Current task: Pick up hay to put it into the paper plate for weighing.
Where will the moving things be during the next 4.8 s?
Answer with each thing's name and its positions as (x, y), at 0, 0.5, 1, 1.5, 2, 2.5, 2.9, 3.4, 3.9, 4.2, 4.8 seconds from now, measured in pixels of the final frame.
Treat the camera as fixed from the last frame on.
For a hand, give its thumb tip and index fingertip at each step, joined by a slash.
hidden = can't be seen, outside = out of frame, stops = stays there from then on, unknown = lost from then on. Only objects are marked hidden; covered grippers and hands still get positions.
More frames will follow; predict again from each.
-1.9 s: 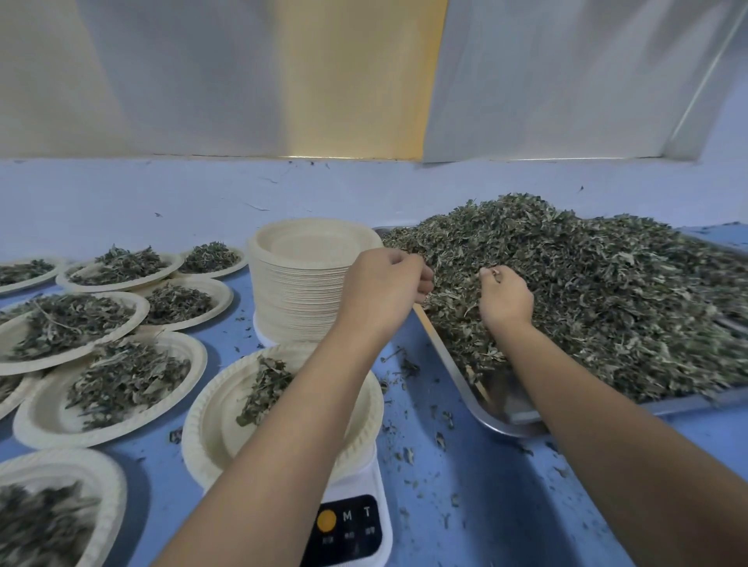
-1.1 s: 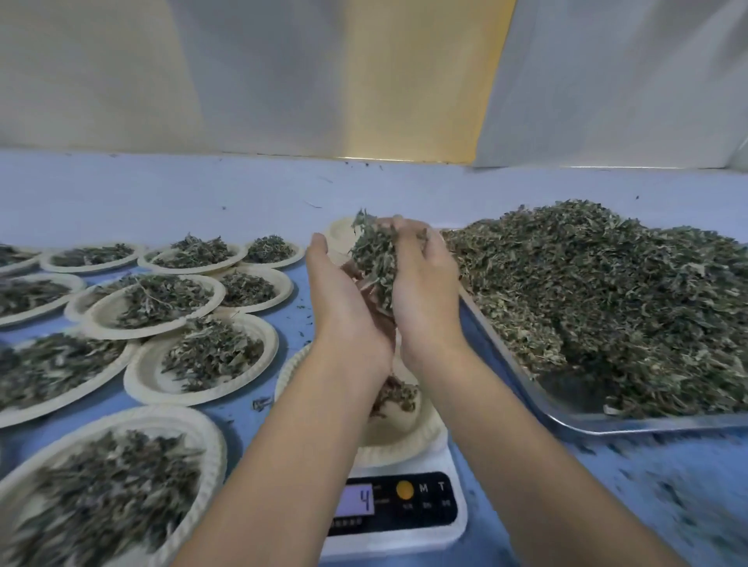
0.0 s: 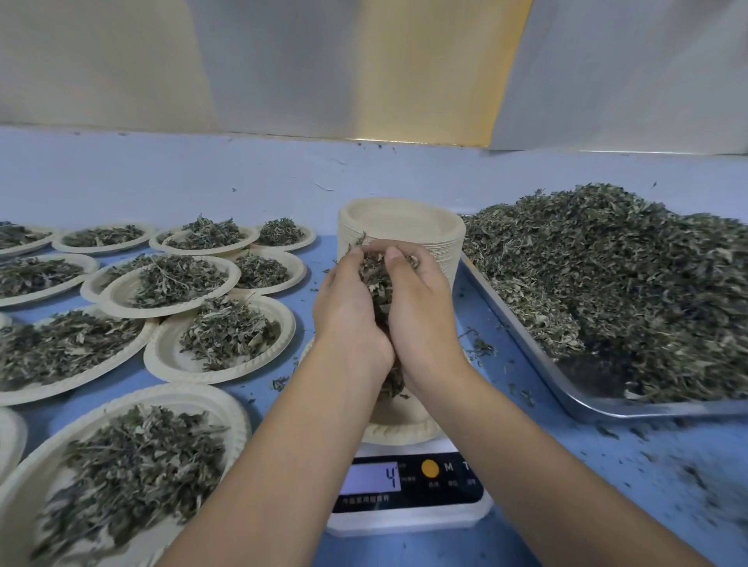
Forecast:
handful of hay: (376, 281) (380, 284) (353, 281) (348, 281) (346, 281) (347, 282) (346, 283) (339, 282) (343, 283) (335, 274) (323, 274)
left hand: (364, 248)/(374, 250) (357, 249)/(377, 251) (336, 242)/(353, 247) (336, 240)/(358, 247) (335, 243)/(350, 245) (337, 245)/(350, 247) (336, 246)/(351, 250) (327, 247)/(342, 250) (333, 247)/(349, 248) (327, 248)/(337, 252) (318, 248)/(320, 256)
right hand: (385, 256)/(362, 247) (418, 235)/(396, 226) (413, 260)/(389, 258) (404, 256)/(380, 269) (415, 244)/(389, 262) (412, 239)/(388, 262) (402, 240)/(368, 275) (395, 265)/(365, 273) (359, 273)/(352, 261) (335, 293)/(344, 276) (393, 277)/(383, 277)

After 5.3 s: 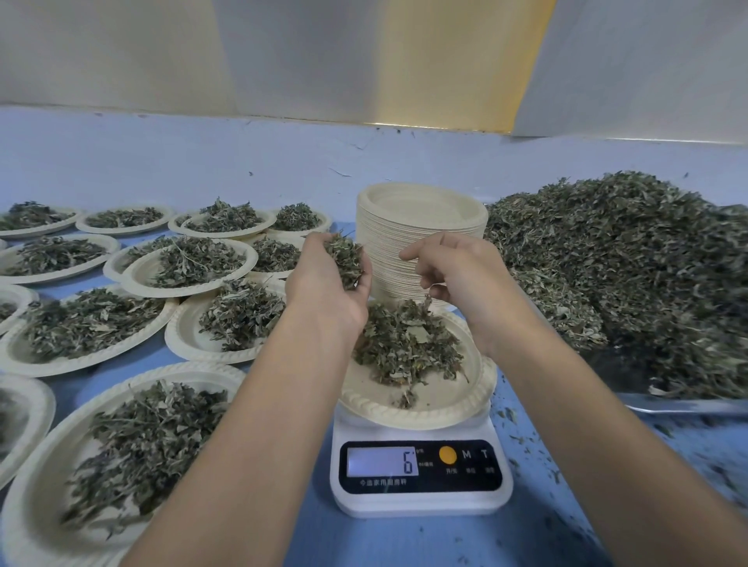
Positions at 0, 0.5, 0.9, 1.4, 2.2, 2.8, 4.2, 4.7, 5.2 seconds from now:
handful of hay: (345, 260) (369, 260) (373, 257) (368, 264) (356, 260) (367, 262) (621, 291) (594, 333) hidden
left hand: (341, 232)/(341, 239) (366, 229)/(374, 228) (368, 231)/(373, 229) (354, 226)/(362, 227) (352, 224)/(358, 223) (367, 229)/(373, 229) (630, 254)/(654, 266) (621, 239)/(651, 263) (626, 271)/(619, 276)
right hand: (413, 265)/(402, 262) (368, 256)/(370, 230) (383, 249)/(385, 236) (431, 249)/(408, 250) (428, 235)/(402, 218) (429, 232)/(409, 206) (627, 282)/(612, 267) (640, 284)/(597, 274) (606, 311)/(613, 275)

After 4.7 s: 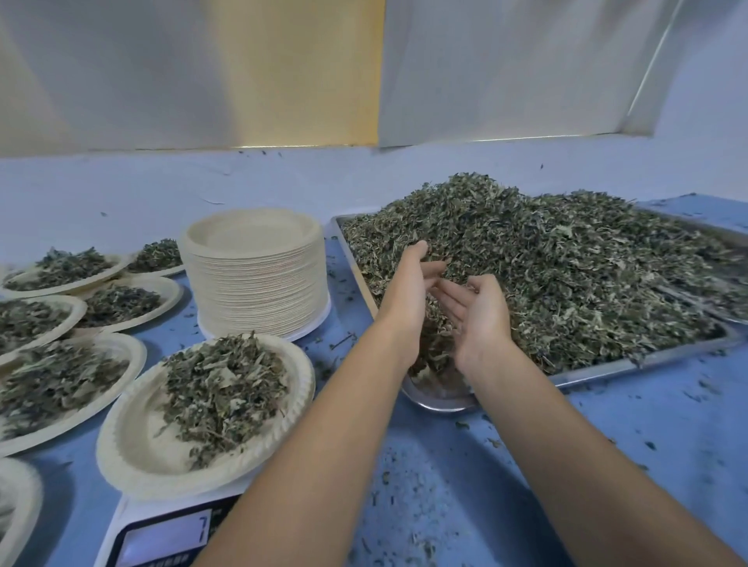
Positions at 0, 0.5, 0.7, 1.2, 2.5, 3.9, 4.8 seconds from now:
paper plate: (208, 410) (208, 410) (208, 410) (208, 410) (73, 392) outside outside
left hand: (429, 243)/(458, 262) (439, 273)/(443, 276) (422, 277)/(434, 276) (206, 263)/(229, 243) (33, 359)/(40, 325) outside (76, 272)/(104, 261)
right hand: (464, 280)/(434, 276) (441, 311)/(447, 274) (429, 295)/(426, 258) (306, 299)/(284, 277) (199, 325)/(168, 296) outside (143, 278)/(115, 282)

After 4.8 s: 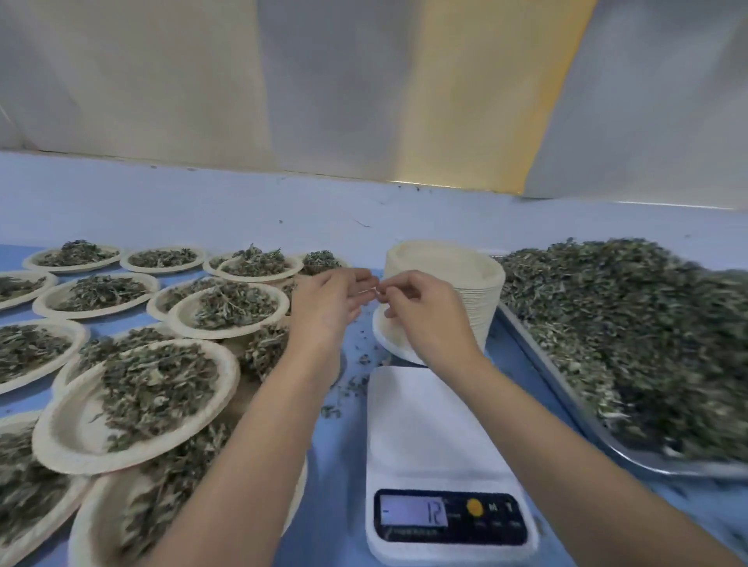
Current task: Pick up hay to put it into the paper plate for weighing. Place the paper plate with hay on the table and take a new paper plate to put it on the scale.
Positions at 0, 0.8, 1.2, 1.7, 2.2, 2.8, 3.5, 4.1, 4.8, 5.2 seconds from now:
paper plate: (445, 264) (445, 264) (448, 259) (434, 241) (445, 311) (433, 399) (437, 411) stops
left hand: (349, 277)/(372, 273) (388, 281)/(408, 271) (392, 289)/(411, 278) (387, 251)/(393, 263) (375, 287)/(394, 291) (368, 356)/(365, 372) (377, 329)/(380, 346) (536, 292)/(563, 306) (533, 286)/(557, 296) (515, 295)/(541, 304)
right hand: (389, 291)/(374, 290) (437, 273)/(434, 278) (448, 275)/(428, 256) (437, 293)/(424, 269) (510, 295)/(523, 264) (494, 358)/(506, 374) (523, 343)/(510, 354) (555, 376)/(583, 343) (540, 351)/(544, 347) (596, 322)/(596, 336)

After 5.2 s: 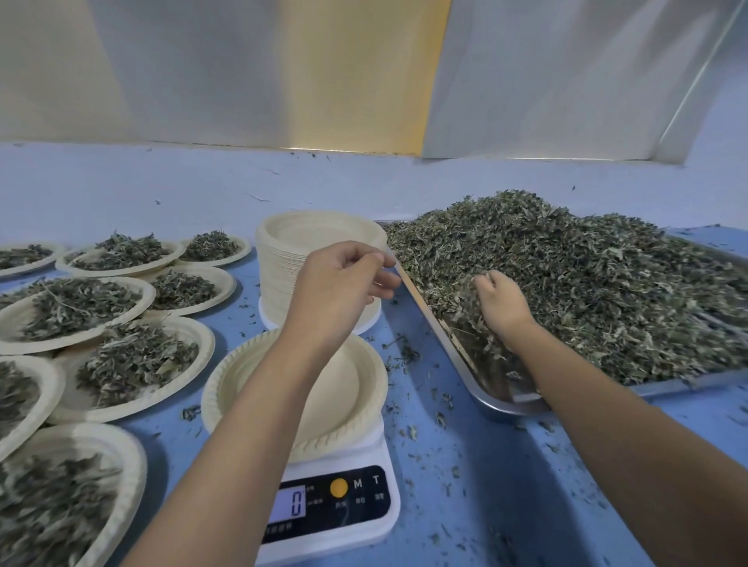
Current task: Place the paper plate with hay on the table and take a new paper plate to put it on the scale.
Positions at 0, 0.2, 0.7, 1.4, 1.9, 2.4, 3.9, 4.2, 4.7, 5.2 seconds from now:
handful of hay: (470, 306) (473, 292) (311, 283) (280, 332) (268, 336) (261, 331) (221, 317) (224, 317) (233, 313) (232, 313)
left hand: (374, 257)/(398, 264) (365, 264)/(387, 269) (269, 244)/(305, 265) (264, 291)/(269, 288) (240, 297)/(240, 291) (244, 292)/(256, 286) (205, 285)/(209, 274) (209, 283)/(211, 272) (221, 280)/(230, 272) (218, 288)/(226, 278)
right hand: (479, 276)/(477, 290) (490, 250)/(465, 256) (311, 234)/(299, 256) (249, 306)/(257, 300) (248, 322)/(264, 317) (248, 324)/(261, 320) (271, 293)/(273, 307) (274, 285)/(270, 310) (244, 331)/(244, 303) (287, 310)/(286, 305)

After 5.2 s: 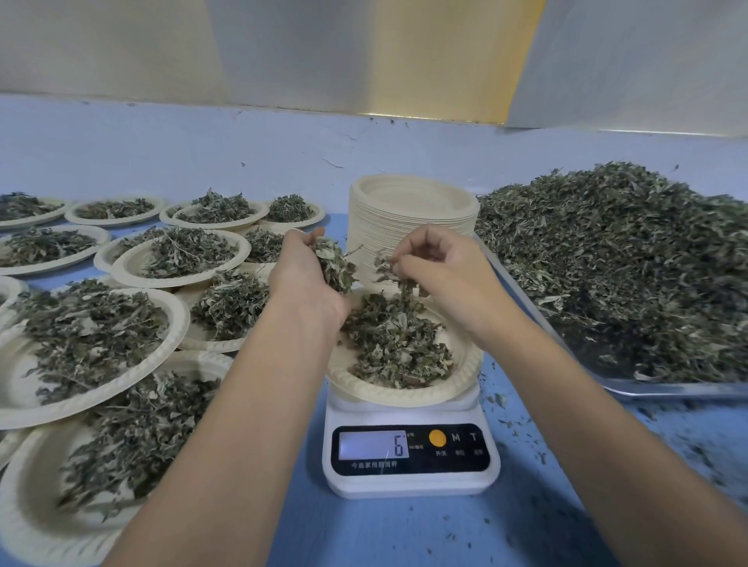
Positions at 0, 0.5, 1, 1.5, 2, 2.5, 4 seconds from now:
handful of hay: (334, 265) (339, 268) (359, 268) (366, 278) (354, 286) (353, 284) (358, 274)
left hand: (323, 241)/(333, 231) (324, 245)/(334, 238) (345, 245)/(361, 241) (345, 240)/(361, 233) (338, 240)/(351, 234) (341, 241)/(353, 234) (343, 228)/(357, 218)
right hand: (390, 266)/(393, 260) (401, 258)/(381, 261) (355, 281)/(349, 241) (383, 277)/(384, 258) (425, 254)/(406, 264) (386, 264)/(379, 244) (373, 274)/(367, 262)

